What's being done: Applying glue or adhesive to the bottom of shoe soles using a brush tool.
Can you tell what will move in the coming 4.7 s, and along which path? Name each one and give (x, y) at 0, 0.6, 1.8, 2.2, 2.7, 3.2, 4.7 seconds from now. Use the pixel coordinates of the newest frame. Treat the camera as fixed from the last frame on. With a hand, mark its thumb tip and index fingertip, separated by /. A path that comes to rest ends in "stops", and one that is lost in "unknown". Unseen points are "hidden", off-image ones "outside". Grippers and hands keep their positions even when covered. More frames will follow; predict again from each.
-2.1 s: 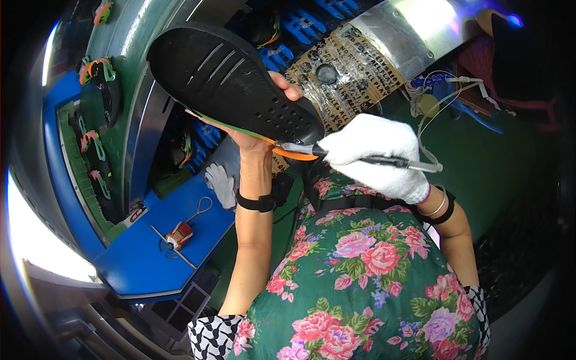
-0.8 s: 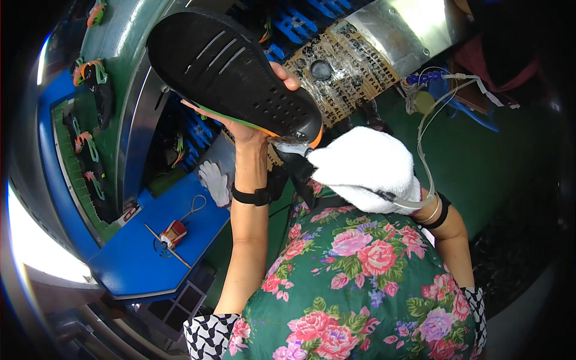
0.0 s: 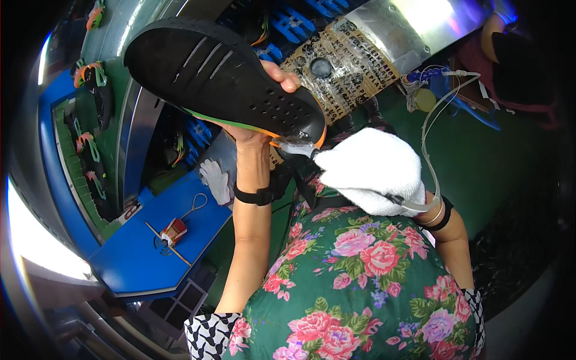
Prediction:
glue brush with feed tube: (347, 173) (347, 171) (344, 160) (343, 152) (358, 132) (374, 115) (306, 125)
black sole with orange-green trim: (227, 83) (250, 78) (309, 76) (329, 93) (315, 96) (323, 83) (278, 75)
left hand: (203, 95)/(259, 70) (194, 108)/(283, 74) (246, 52)/(326, 64) (304, 52)/(334, 81) (279, 59)/(330, 79) (308, 88)/(326, 79) (256, 93)/(316, 66)
right hand: (337, 179)/(324, 174) (346, 174)/(340, 167) (341, 175)/(329, 172) (341, 170)/(328, 166) (348, 139)/(342, 131) (349, 117)/(340, 104) (307, 135)/(287, 113)

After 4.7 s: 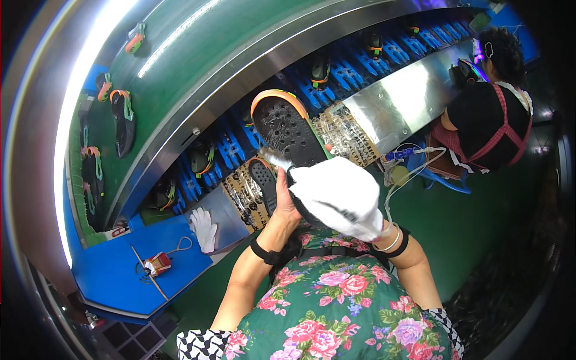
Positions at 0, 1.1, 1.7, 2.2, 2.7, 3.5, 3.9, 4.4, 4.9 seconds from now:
glue brush with feed tube: (315, 189) (318, 202) (320, 217) (324, 205) (320, 210) (318, 213) (351, 165) (328, 211) (368, 165)
black sole with orange-green trim: (292, 148) (268, 142) (269, 143) (283, 139) (305, 143) (309, 147) (310, 137) (291, 135) (219, 131)
left hand: (275, 159)/(319, 146) (244, 145)/(291, 121) (237, 144)/(285, 118) (244, 143)/(300, 125) (275, 141)/(310, 137) (279, 146)/(304, 143) (283, 139)/(313, 137) (263, 140)/(303, 134) (190, 164)/(244, 134)
right hand: (313, 196)/(306, 179) (316, 209)/(308, 199) (315, 226)/(309, 217) (318, 221)/(308, 212) (319, 225)/(306, 217) (321, 220)/(311, 215) (340, 171)/(335, 162) (322, 217)/(318, 213) (380, 170)/(380, 158)

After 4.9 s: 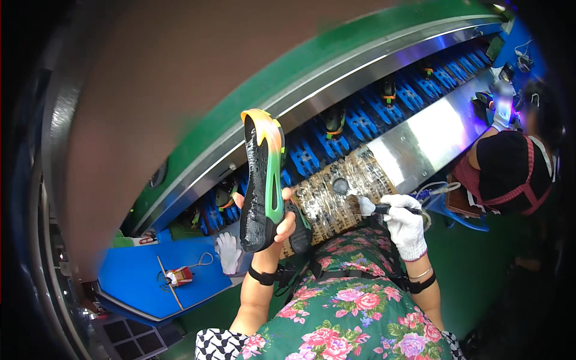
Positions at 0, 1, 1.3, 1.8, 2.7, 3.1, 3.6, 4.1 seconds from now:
glue brush with feed tube: (383, 209) (370, 205) (383, 203) (387, 195) (392, 199) (364, 203) (365, 202) (349, 186)
black sole with orange-green trim: (262, 180) (208, 124) stops
black sole with orange-green trim: hidden hidden hidden hidden (250, 155) (316, 231) (329, 216) (328, 198)
left hand: (229, 197)/(278, 179) (235, 122)/(250, 106) (319, 30)/(299, 24) (295, 41)/(286, 34) (196, 164)/(191, 159) (295, 181)/(305, 180) (295, 196)/(346, 202) (289, 192)/(328, 173)
right hand: (392, 213)/(393, 203) (376, 207)/(371, 198) (384, 205)/(381, 194) (388, 197)/(383, 189) (392, 200)/(390, 190) (365, 210)/(360, 198) (364, 209)/(362, 200) (347, 204)/(336, 183)

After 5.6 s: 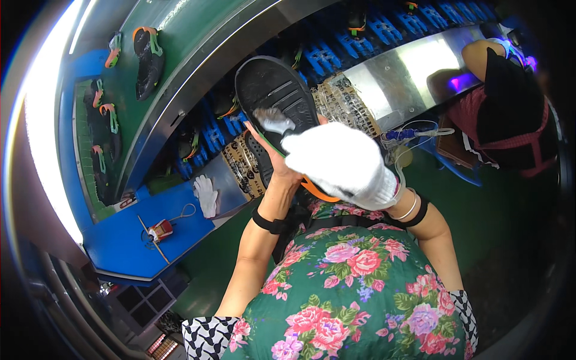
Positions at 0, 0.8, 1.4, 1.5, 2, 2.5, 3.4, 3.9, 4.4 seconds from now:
glue brush with feed tube: (311, 151) (321, 174) (322, 169) (329, 160) (330, 170) (334, 168) (341, 174) (342, 176) (355, 172)
black sole with orange-green trim: (281, 121) (263, 119) (253, 112) (250, 111) (247, 108) (242, 103) (254, 94) stops
left hand: (243, 131)/(303, 106) (226, 131)/(297, 112) (208, 136)/(277, 100) (205, 135)/(276, 100) (198, 135)/(275, 99) (212, 120)/(273, 98) (196, 118)/(285, 89) (201, 117)/(282, 69) (204, 113)/(289, 88)
right hand: (312, 167)/(294, 157) (320, 183)/(307, 169) (319, 180)/(310, 172) (324, 172)/(319, 162) (323, 177)/(317, 171) (327, 175)/(323, 167) (337, 183)/(327, 176) (338, 189)/(326, 182) (349, 182)/(337, 174)

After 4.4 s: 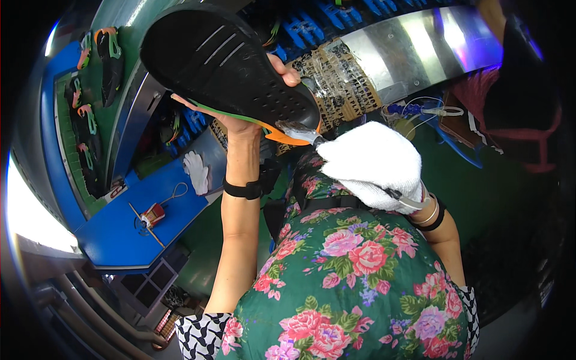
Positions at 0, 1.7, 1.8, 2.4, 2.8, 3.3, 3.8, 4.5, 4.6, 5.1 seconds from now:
glue brush with feed tube: (347, 162) (336, 152) (334, 154) (337, 170) (340, 147) (348, 152) (364, 83) (373, 103) (377, 101) (371, 96)
black sole with orange-green trim: (229, 74) (241, 66) (245, 64) (288, 74) (314, 76) (311, 81) (307, 76) (308, 81) (308, 79) (316, 68)
left hand: (172, 102)/(268, 64) (180, 85)/(275, 52) (178, 84)/(276, 48) (213, 59)/(313, 54) (258, 42)/(329, 57) (278, 41)/(327, 64) (295, 78)/(317, 70) (279, 89)/(319, 76) (279, 78)/(334, 64) (286, 78)/(343, 66)
right hand: (340, 172)/(325, 167) (334, 164)/(322, 156) (332, 168)/(320, 159) (335, 179)/(324, 176) (340, 170)/(326, 165) (340, 161)/(333, 156) (351, 90)/(344, 82) (364, 113)/(362, 98) (370, 112)/(368, 93) (367, 106)/(362, 84)

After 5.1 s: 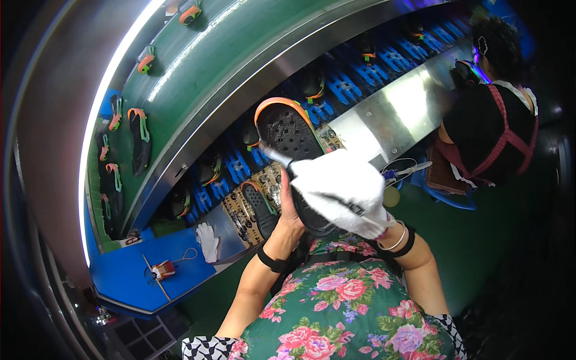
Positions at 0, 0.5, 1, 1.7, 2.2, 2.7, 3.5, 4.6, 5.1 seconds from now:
glue brush with feed tube: (313, 183) (318, 182) (328, 194) (336, 196) (328, 216) (322, 226) (334, 170) (339, 181) (348, 181)
black sole with orange-green trim: (295, 160) (285, 146) (267, 141) (270, 142) (291, 145) (315, 150) (299, 150) (171, 98) (172, 102)
left hand: (274, 169)/(316, 156) (264, 158)/(314, 137) (248, 148)/(296, 120) (242, 150)/(297, 124) (256, 145)/(309, 130) (282, 145)/(307, 144) (276, 151)/(309, 147) (141, 125)/(175, 88) (156, 137)/(166, 122)
right hand: (314, 189)/(303, 177) (317, 194)/(307, 184) (323, 200)/(316, 191) (326, 208)/(321, 205) (324, 228)/(311, 223) (326, 241)/(311, 238) (328, 172)/(321, 166) (338, 186)/(334, 177) (350, 187)/(346, 177)

